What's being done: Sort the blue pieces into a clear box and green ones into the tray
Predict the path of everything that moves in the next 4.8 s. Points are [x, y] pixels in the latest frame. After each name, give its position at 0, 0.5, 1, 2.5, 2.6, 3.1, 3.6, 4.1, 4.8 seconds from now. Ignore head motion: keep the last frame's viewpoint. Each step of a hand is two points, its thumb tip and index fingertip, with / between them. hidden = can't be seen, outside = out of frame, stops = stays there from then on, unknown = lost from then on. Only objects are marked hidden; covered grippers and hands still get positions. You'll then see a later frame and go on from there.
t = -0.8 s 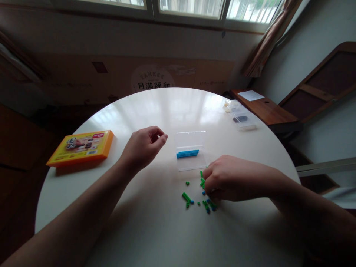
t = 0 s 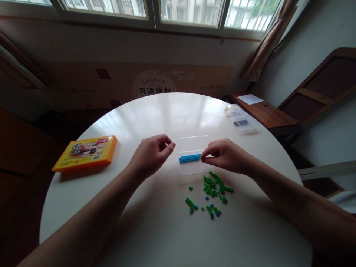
left hand: [176, 145]/[171, 151] [176, 145]/[171, 150] [177, 151]/[173, 154] [185, 165]/[179, 162] stops
right hand: [205, 161]/[201, 162] [201, 165]/[197, 167] [201, 165]/[200, 165] [208, 158]/[202, 160] [207, 157]/[202, 160] [210, 156]/[202, 157] [208, 156]/[201, 158] [212, 156]/[203, 158] [207, 158]/[202, 160]

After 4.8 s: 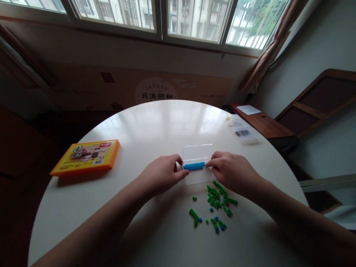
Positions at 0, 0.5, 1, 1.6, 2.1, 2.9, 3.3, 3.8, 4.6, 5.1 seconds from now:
small blue piece: [211, 210] [211, 210] [211, 210] [209, 197] [207, 186] [202, 176] [202, 175] [204, 171] [202, 167] [203, 167]
right hand: [212, 167]/[206, 169] [216, 166]/[208, 168] [223, 207]/[227, 218] [217, 206]/[229, 210] [214, 189]/[213, 193] [208, 173]/[201, 175] [212, 179]/[203, 181] [214, 170]/[204, 172] [213, 169]/[201, 170] [213, 170]/[206, 174]

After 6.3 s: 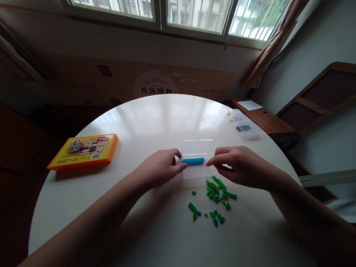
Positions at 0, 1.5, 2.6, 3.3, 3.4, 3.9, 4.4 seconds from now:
small blue piece: [215, 212] hidden [208, 174] hidden hidden hidden [212, 163]
left hand: [188, 165]/[182, 163] [183, 162]/[168, 171] [205, 177]/[212, 172] [202, 173]/[205, 173] [203, 174]/[205, 174] [206, 178]/[208, 175] [200, 167]/[195, 164]
right hand: [217, 168]/[206, 168] [222, 204]/[232, 212] [214, 181]/[209, 180] [208, 175]/[205, 173] [208, 174]/[205, 173] [210, 176]/[207, 174] [214, 168]/[211, 166]

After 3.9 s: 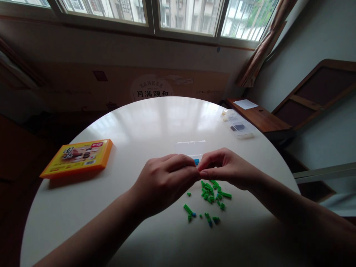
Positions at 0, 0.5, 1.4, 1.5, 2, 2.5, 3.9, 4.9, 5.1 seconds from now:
small blue piece: hidden [205, 164] [198, 167] [198, 167] [199, 167] [198, 165] stops
left hand: [197, 180]/[199, 177] [191, 169]/[187, 166] [179, 174]/[171, 178] stops
right hand: [202, 178]/[198, 176] [207, 169]/[204, 167] [201, 164]/[204, 170] [200, 165]/[205, 171] [204, 166]/[199, 170] [203, 164]/[200, 170] stops

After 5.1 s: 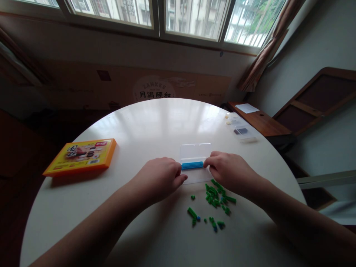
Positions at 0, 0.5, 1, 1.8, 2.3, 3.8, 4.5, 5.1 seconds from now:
small blue piece: [222, 226] [222, 226] [222, 226] [222, 226] hidden hidden [208, 175] [206, 172]
left hand: [186, 176]/[175, 182] [185, 177]/[175, 183] [186, 177]/[176, 183] [187, 176]/[175, 182] [186, 174]/[170, 183] [208, 179]/[205, 184] [215, 176]/[208, 181] [210, 173]/[206, 179]
right hand: [210, 166]/[204, 169] [210, 167]/[205, 170] [209, 167]/[204, 169] [212, 167]/[206, 168] [231, 223]/[240, 234] [221, 191]/[218, 188] [216, 182]/[214, 178] [214, 178]/[205, 172]

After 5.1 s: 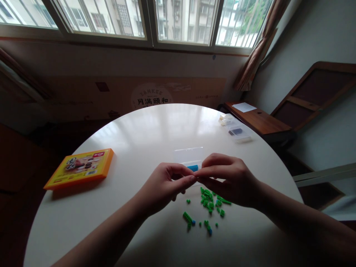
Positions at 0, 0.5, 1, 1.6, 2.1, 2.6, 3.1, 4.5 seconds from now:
small blue piece: [197, 177] [204, 164] [196, 176] [198, 177] [200, 171] stops
left hand: [199, 178]/[198, 183] [184, 173]/[185, 174] [180, 175]/[177, 182] [181, 180]/[174, 186] stops
right hand: [203, 183]/[194, 178] [207, 168]/[202, 167] [198, 176]/[194, 178] [205, 177]/[196, 181] [208, 171]/[199, 174] [208, 174]/[203, 176] [206, 173]/[201, 174] [205, 171]/[200, 172]

